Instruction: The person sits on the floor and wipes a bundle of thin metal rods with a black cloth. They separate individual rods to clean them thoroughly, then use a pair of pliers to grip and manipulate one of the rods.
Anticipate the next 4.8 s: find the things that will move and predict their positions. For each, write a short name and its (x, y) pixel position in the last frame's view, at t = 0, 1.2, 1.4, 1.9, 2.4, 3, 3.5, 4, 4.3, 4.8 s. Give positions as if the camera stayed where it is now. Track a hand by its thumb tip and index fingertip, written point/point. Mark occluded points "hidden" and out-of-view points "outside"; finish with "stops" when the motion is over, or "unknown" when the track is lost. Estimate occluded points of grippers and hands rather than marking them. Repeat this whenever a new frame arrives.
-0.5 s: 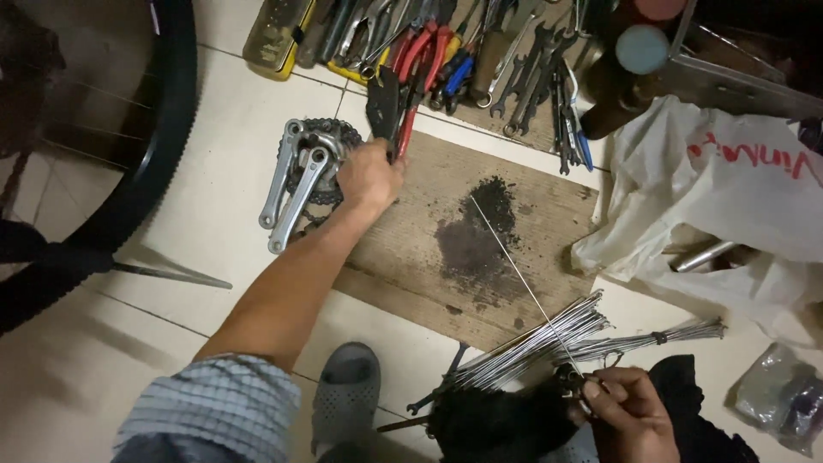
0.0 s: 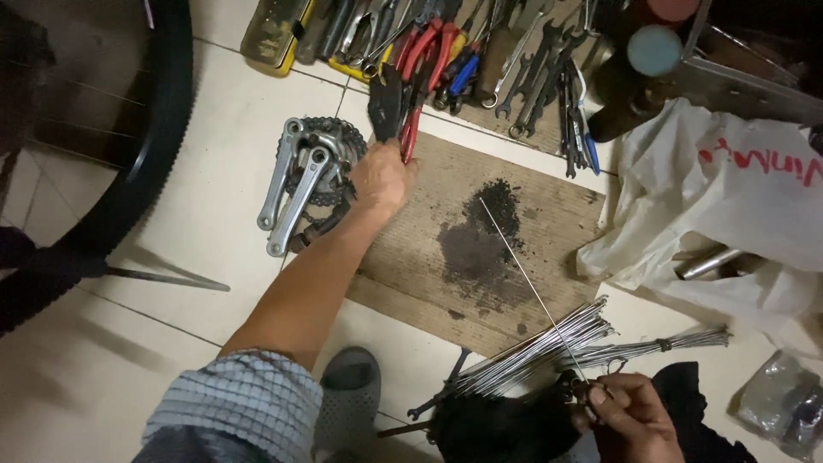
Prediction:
red-handled pliers: (411, 121) (395, 221) (389, 242) (389, 265) (393, 266) (387, 266) (384, 269) (384, 254) (367, 261) (360, 270)
thin metal spoke: (531, 288) (527, 297) (518, 303) (511, 308) (508, 320) (517, 329) (513, 329) (504, 299) (492, 273) (483, 271)
small round spoke wrench: (588, 399) (602, 430) (595, 439) (587, 442) (590, 451) (615, 459) (609, 454) (602, 395) (598, 335) (584, 341)
left hand: (424, 161)/(401, 163) (369, 272)/(398, 220) (366, 289)/(382, 257) (369, 314)/(385, 278) (381, 310)/(388, 285) (384, 294)/(387, 264) (378, 294)/(382, 267) (375, 283)/(382, 256) (364, 287)/(376, 270) (361, 296)/(365, 262)
right hand: (594, 395)/(603, 389) (614, 426)/(625, 422) (608, 429)/(612, 422) (599, 437)/(596, 422) (600, 443)/(594, 429) (627, 454)/(612, 429) (617, 441)/(615, 431) (600, 381)/(599, 379) (598, 328)/(595, 318) (588, 335)/(584, 325)

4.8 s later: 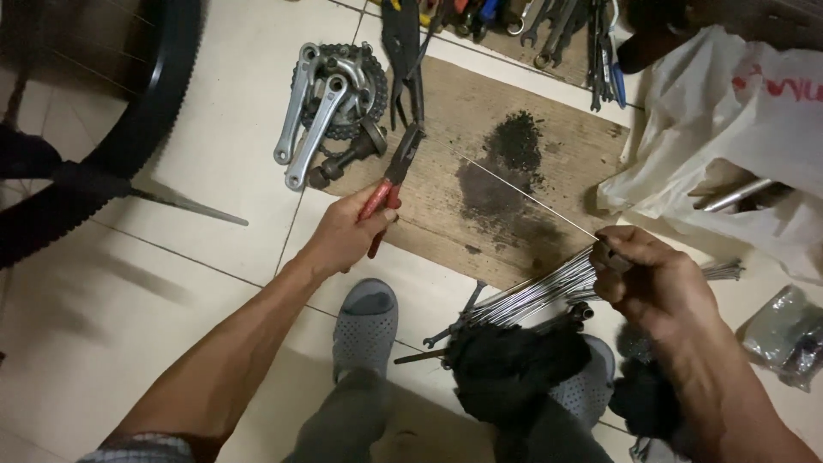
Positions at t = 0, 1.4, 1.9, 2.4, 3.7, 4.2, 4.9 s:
red-handled pliers: (388, 186) (384, 189) (381, 192) (390, 185) (433, 203) stops
thin metal spoke: (512, 186) (505, 209) (502, 211) (499, 208) (513, 217) (481, 169) (478, 171)
small round spoke wrench: (610, 255) (595, 280) (591, 277) (583, 285) (587, 287) (582, 272) (574, 280)
left hand: (390, 211)/(391, 183) (382, 206)/(386, 192) (378, 210)/(384, 211) (386, 207)/(394, 196) (559, 239)/(553, 242) (566, 226)/(562, 222) (548, 231)/(545, 231)
right hand: (613, 249)/(611, 239) (600, 275)/(599, 267) (591, 266)/(597, 264) (585, 276)/(596, 288) (576, 290)/(585, 266) (595, 283)/(597, 248) (579, 282)/(572, 256)

